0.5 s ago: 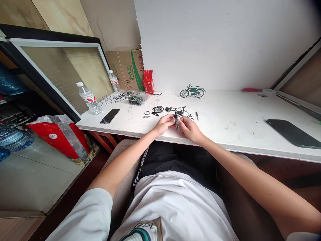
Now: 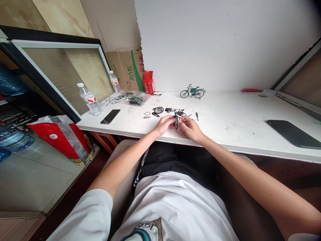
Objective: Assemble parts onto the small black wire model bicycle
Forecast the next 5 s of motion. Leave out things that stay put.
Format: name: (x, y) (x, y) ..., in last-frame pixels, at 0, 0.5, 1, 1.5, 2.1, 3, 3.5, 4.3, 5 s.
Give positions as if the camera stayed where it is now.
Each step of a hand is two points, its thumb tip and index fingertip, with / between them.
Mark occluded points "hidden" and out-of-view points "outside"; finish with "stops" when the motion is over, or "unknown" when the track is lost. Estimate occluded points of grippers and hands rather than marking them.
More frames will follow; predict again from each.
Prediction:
right hand: (178, 121)/(180, 123) (178, 122)/(179, 124) (177, 123)/(180, 124) (177, 124)/(180, 125) (176, 126)/(179, 126) (177, 128)/(179, 128) (176, 129)/(178, 129) (177, 125)/(180, 126) (182, 123)/(180, 123)

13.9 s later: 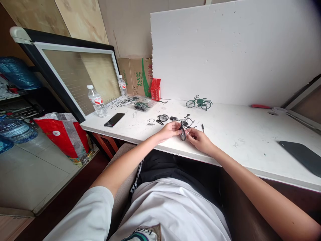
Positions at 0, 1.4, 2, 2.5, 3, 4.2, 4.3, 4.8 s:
left hand: (185, 132)/(181, 126) (184, 132)/(181, 127) (184, 131)/(182, 126) (185, 132)/(182, 127) (184, 133)/(182, 127) (183, 131)/(185, 123) (182, 130)/(184, 123) (184, 124)/(185, 126)
right hand: (185, 134)/(185, 136) (185, 135)/(185, 137) (186, 135)/(185, 135) (186, 136)/(185, 137) (185, 135)/(185, 138) (185, 136)/(183, 130) (186, 135)/(187, 131) (195, 127)/(194, 123)

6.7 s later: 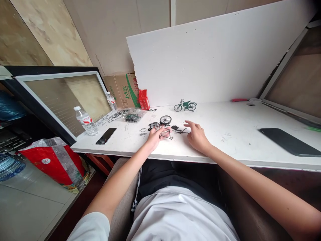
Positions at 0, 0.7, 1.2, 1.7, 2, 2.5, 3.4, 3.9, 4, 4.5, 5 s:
small black model bicycle frame with front wheel: (165, 129) (165, 130) (162, 130) (152, 125) (149, 124) (146, 125) (135, 132) stops
left hand: (166, 126)/(166, 128) (165, 126)/(165, 129) (163, 125)/(161, 127) (150, 120)/(151, 122) (148, 120)/(148, 121) (146, 121)/(145, 122) (135, 125)/(133, 122) (164, 133)/(166, 133) stops
right hand: (190, 135)/(185, 122) (187, 135)/(188, 123) (187, 133)/(186, 124) (185, 135)/(181, 129) (185, 136)/(180, 130) stops

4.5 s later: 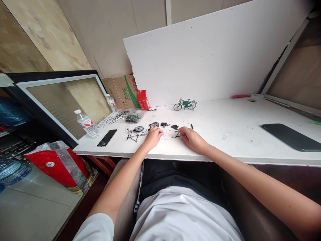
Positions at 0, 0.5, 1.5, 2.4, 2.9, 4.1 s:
right hand: (182, 135)/(178, 133) (183, 136)/(178, 131) (182, 137)/(177, 132) (182, 137)/(178, 137) stops

